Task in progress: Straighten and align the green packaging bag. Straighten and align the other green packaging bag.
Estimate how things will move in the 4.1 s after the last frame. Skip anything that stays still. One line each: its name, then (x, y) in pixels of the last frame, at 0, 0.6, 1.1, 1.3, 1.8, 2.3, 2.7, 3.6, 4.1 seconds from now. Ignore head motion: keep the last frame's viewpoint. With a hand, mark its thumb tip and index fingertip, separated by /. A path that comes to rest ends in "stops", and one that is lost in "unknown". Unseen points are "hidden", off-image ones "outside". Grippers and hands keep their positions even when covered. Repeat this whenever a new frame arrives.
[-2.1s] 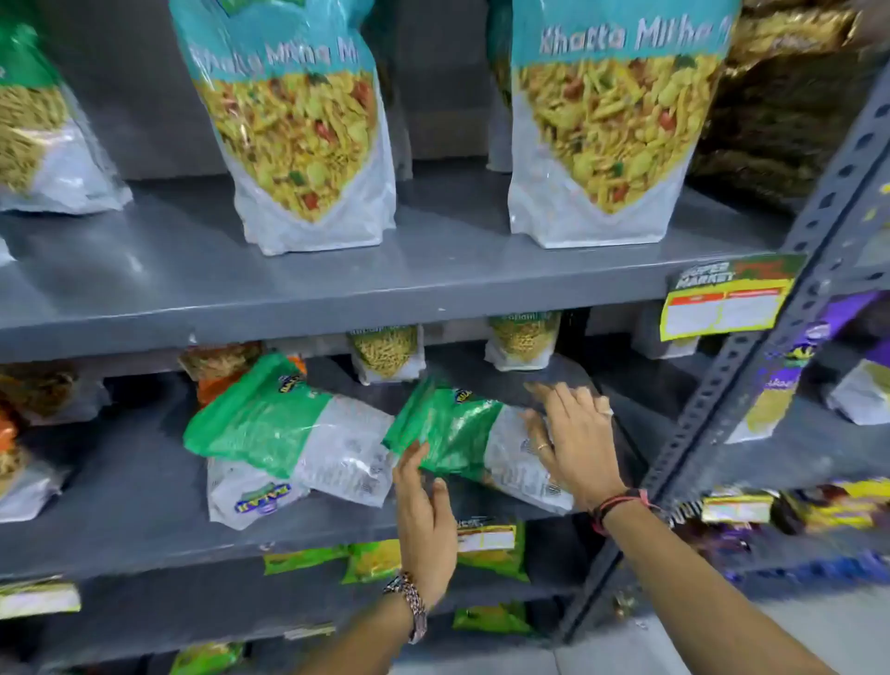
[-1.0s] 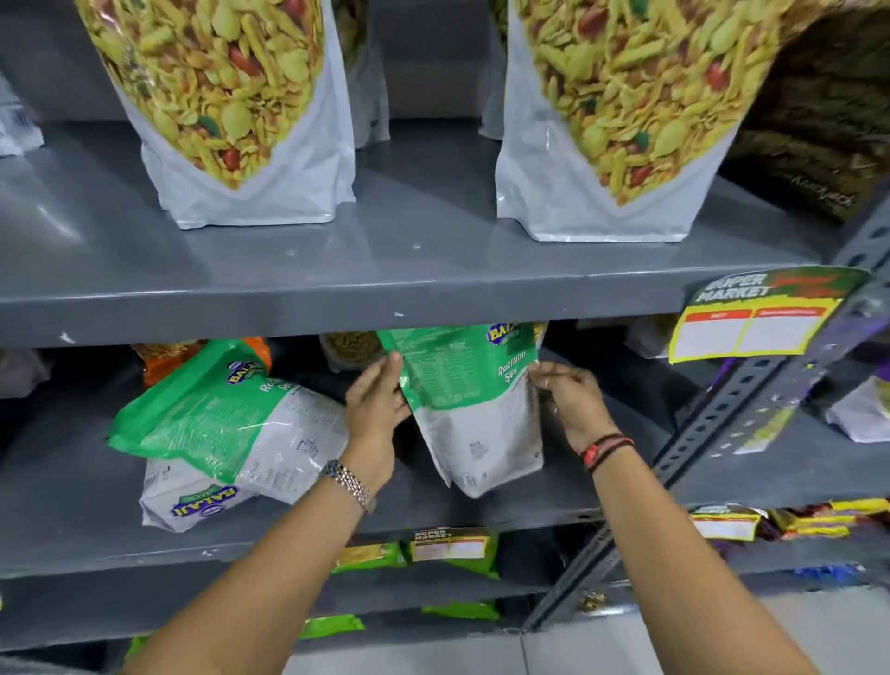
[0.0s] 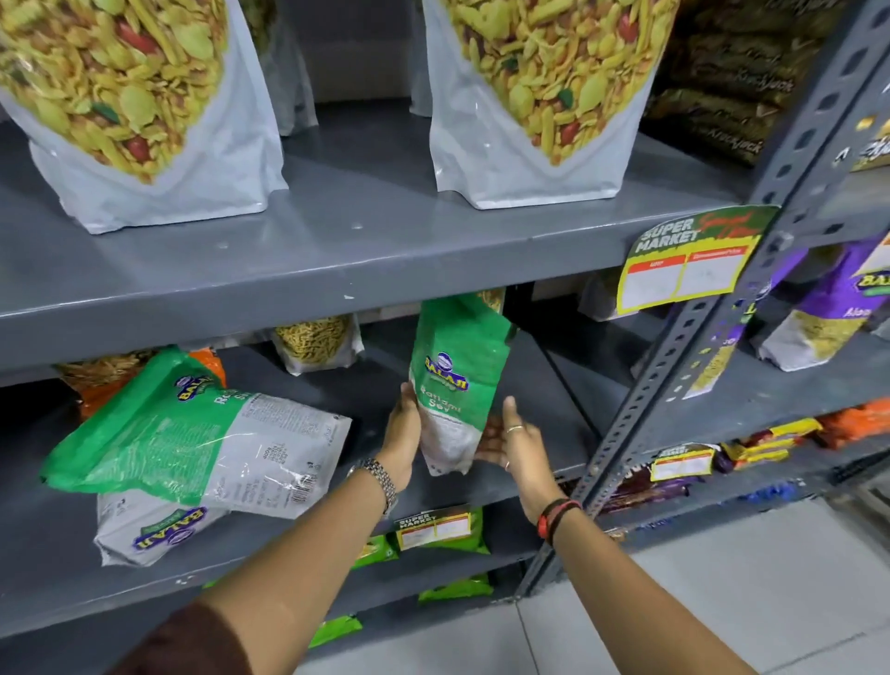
green and white Balaji snack bag: (458, 383) (457, 377) (488, 361) (506, 367) stops
green and white Balaji snack bag: (199, 438) (199, 438) (199, 438) (199, 438) (199, 438) (201, 451) (265, 405) (319, 415) (317, 412)
left hand: (409, 383)/(433, 395) (438, 421)/(427, 419) (437, 392)/(453, 389) (433, 403)/(438, 403) (283, 525)/(299, 518) (230, 493)/(254, 484) (239, 423)/(266, 422) (283, 410)/(306, 417) (278, 471)/(286, 462)
right hand: (505, 399)/(476, 425) (521, 327)/(478, 353) (557, 370)/(522, 369) (558, 383)/(529, 385) (352, 420)/(354, 419) (309, 407)/(311, 413) (378, 401)/(349, 399) (365, 434)/(345, 479) (380, 368)/(390, 379)

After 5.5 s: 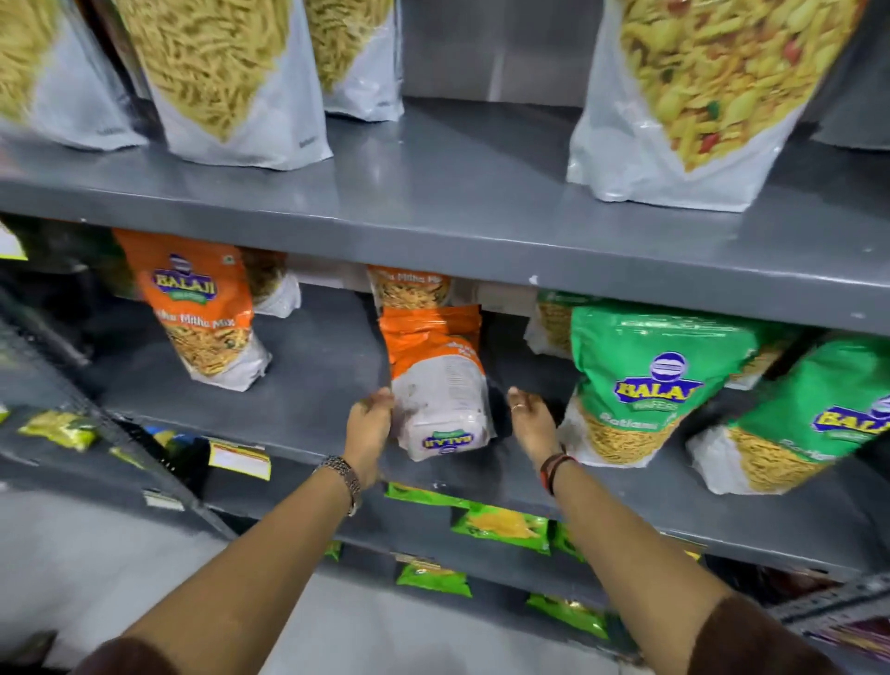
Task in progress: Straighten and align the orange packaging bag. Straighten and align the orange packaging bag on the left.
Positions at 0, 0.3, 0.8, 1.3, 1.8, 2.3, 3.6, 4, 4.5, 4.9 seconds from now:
orange and white Balaji snack bag: (437, 383) (432, 381) (427, 379) (430, 359) (417, 372) (420, 364) (429, 349) (419, 346) stops
left hand: (392, 394)/(404, 398) (392, 376)/(396, 392) (381, 357)/(390, 366) (369, 357)/(380, 357) (385, 360)/(405, 372) (368, 408)/(369, 395) (235, 386)/(230, 377) (177, 357)/(166, 331) (191, 353)/(191, 334) (186, 392)/(177, 375)
right hand: (512, 393)/(502, 404) (487, 383)/(483, 393) (505, 419)/(481, 402) (489, 392)/(478, 376) (429, 432)/(423, 419) (468, 393)/(459, 379) (392, 432)/(382, 419) (219, 364)/(269, 343) (219, 343)/(249, 340) (281, 406)/(292, 398)

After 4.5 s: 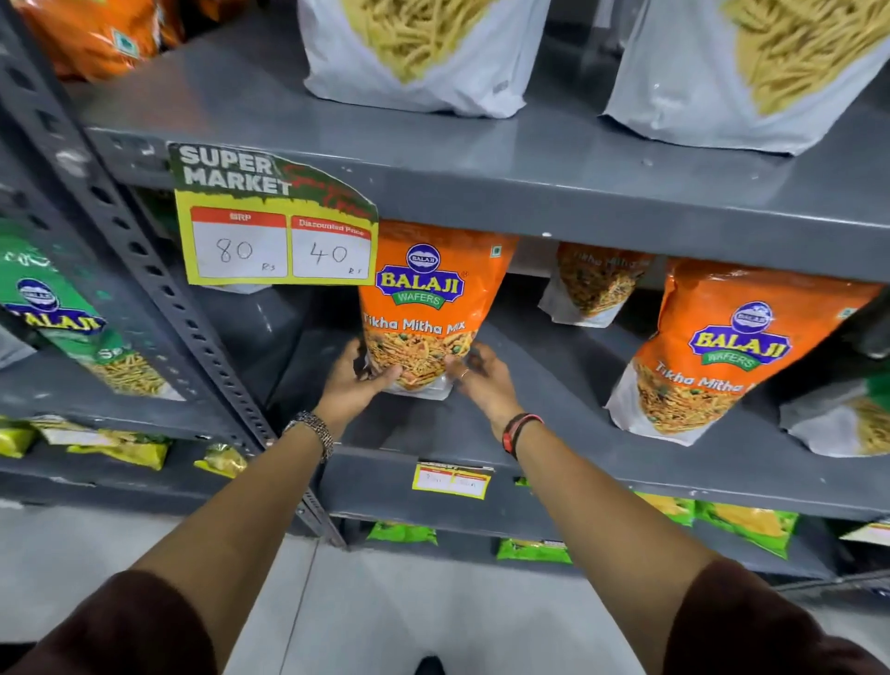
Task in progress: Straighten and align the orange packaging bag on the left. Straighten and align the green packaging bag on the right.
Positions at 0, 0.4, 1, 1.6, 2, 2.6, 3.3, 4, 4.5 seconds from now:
green and white Balaji snack bag: (848, 413) (848, 413) (848, 413) (848, 413) (848, 413) (839, 361) (820, 366) (864, 376) (864, 376)
orange and white Balaji snack bag: (723, 352) (723, 352) (716, 352) (636, 339) (626, 340) stops
left hand: (404, 368)/(381, 342) (394, 413)/(367, 391) (657, 444)/(622, 386) (591, 421)/(573, 375) (591, 444)/(581, 426) (879, 471)/(823, 418) (845, 447)/(786, 402) outside outside
right hand: (442, 354)/(454, 345) (528, 424)/(531, 412) (709, 420)/(707, 401) (655, 402)/(642, 384) (787, 463)/(786, 452) outside (881, 440)/(878, 403) outside outside

